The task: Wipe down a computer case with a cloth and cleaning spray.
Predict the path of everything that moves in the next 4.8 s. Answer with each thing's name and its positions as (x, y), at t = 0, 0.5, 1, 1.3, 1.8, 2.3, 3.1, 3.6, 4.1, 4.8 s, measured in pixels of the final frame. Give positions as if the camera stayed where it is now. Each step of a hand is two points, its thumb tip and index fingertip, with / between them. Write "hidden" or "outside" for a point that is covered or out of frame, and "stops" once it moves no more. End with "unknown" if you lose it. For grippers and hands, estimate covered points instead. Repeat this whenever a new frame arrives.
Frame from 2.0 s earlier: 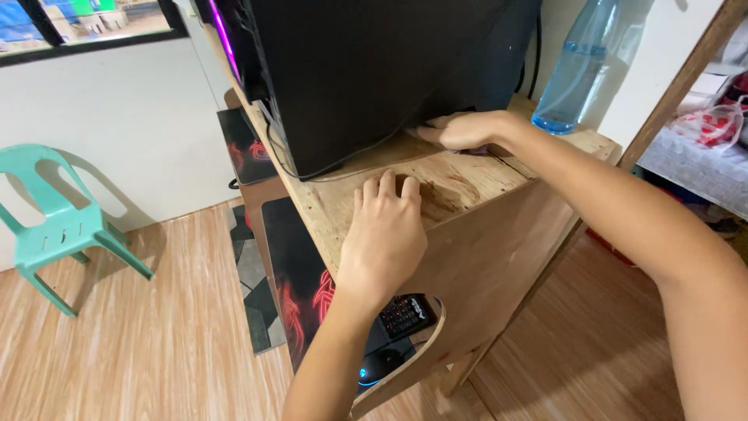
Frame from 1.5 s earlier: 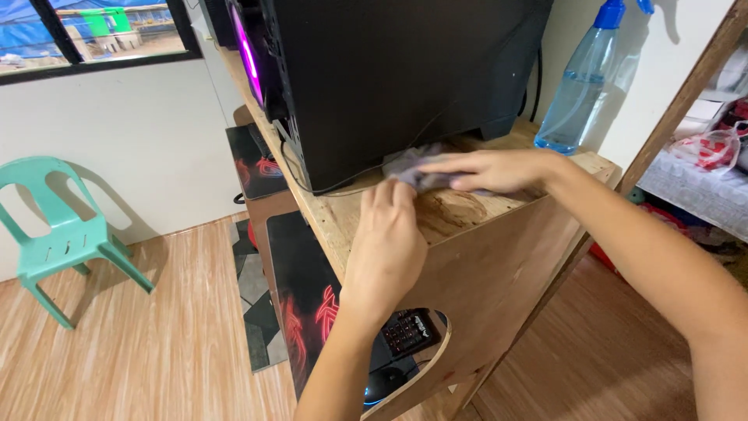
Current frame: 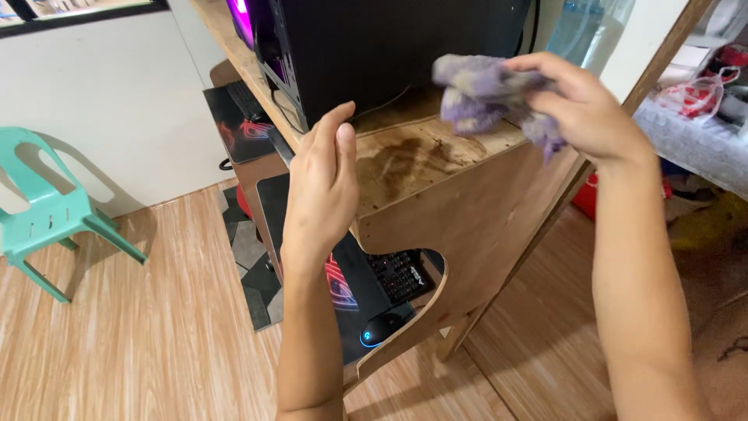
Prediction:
purple cleaning cloth: (491, 96) (392, 194) (569, 128) (585, 134) (514, 64) outside outside outside outside (412, 12)
thin black cable: (368, 112) (368, 112) (405, 98) (437, 85) outside outside outside outside (292, 72) (282, 80)
left hand: (347, 125)/(350, 106) (373, 147)/(371, 124) (433, 134)/(427, 103) (444, 126)/(448, 102) (451, 18)/outside outside outside outside outside outside
right hand: (523, 118)/(486, 93) (425, 195)/(386, 182) (597, 127)/(587, 105) (590, 118)/(625, 98) (521, 52)/(557, 9) (376, 74)/outside outside outside unknown

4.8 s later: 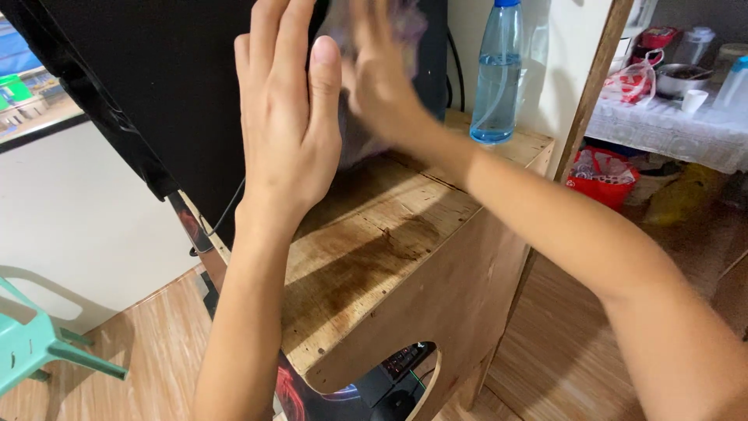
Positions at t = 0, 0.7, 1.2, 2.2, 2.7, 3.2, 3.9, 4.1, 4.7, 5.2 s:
purple cleaning cloth: (374, 64) (437, 98) (431, 107) (423, 75) (423, 119) (352, 108) (276, 26) (277, 132) (246, 85) (303, 180)
thin black cable: (236, 196) hidden hidden hidden hidden (309, 125) (234, 83) (201, 74) (202, 104) (243, 143)
left hand: (327, 44)/outside (339, 48)/(334, 5) (354, 79)/(342, 21) (334, 101)/(347, 39) (342, 80)/(349, 27) (313, 122)/(308, 79) (244, 163)/(228, 113) (192, 167)/(200, 100) (207, 202)/(203, 109) (212, 184)/(238, 153)
right hand: (327, 56)/outside (419, 97)/(449, 40) (407, 124)/(428, 69) (405, 41)/(414, 11) (407, 102)/(439, 90) (328, 186)/(314, 108) (222, 80)/outside (270, 208)/(221, 170) (235, 175)/(200, 110) (315, 226)/(274, 241)

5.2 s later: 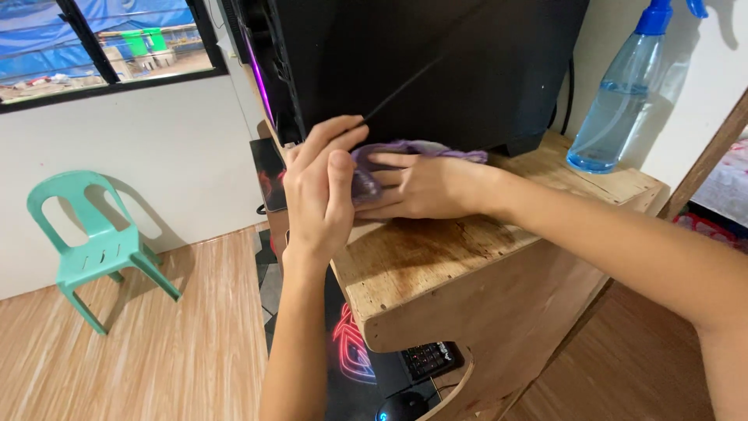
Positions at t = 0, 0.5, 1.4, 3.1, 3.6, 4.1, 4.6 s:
purple cleaning cloth: (397, 166) (565, 74) outside outside outside outside outside
thin black cable: (368, 118) (424, 157) (392, 174) stops
left hand: (341, 146)/(362, 126) (415, 187)/(413, 170) (413, 195)/(424, 147) (412, 189)/(425, 138) (361, 166)/(351, 129) (366, 178)/(362, 150) (359, 178)/(349, 144)
right hand: (396, 210)/(356, 215) (561, 63)/(563, 27) outside outside outside outside outside

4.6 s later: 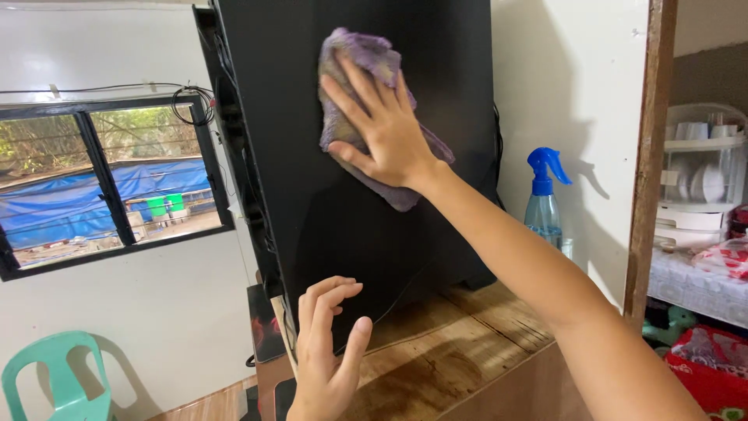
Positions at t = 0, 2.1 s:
purple cleaning cloth: (372, 115) (331, 167)
left hand: (368, 318)/(357, 289) (330, 302)/(308, 269)
right hand: (329, 150)/(329, 81) (276, 180)/(277, 120)

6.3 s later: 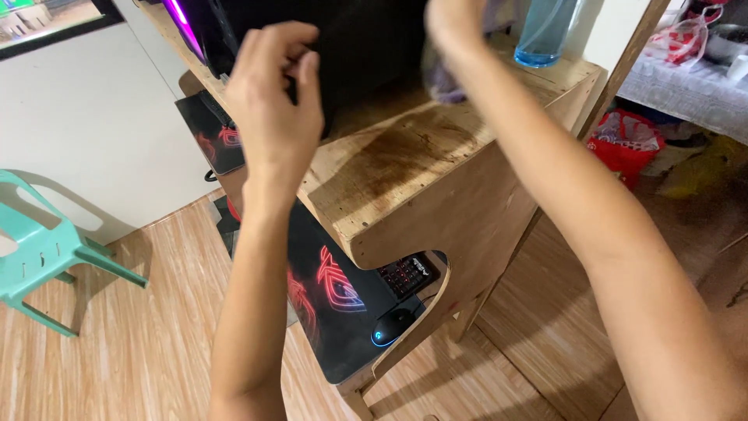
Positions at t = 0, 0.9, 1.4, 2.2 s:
purple cleaning cloth: hidden (380, 64) (400, 65) (448, 67)
thin black cable: (318, 37) (269, 39) (286, 57) (304, 120)
left hand: (307, 56)/(306, 38) (254, 56)/(253, 37) (274, 66)/(272, 44) (264, 145)/(252, 123)

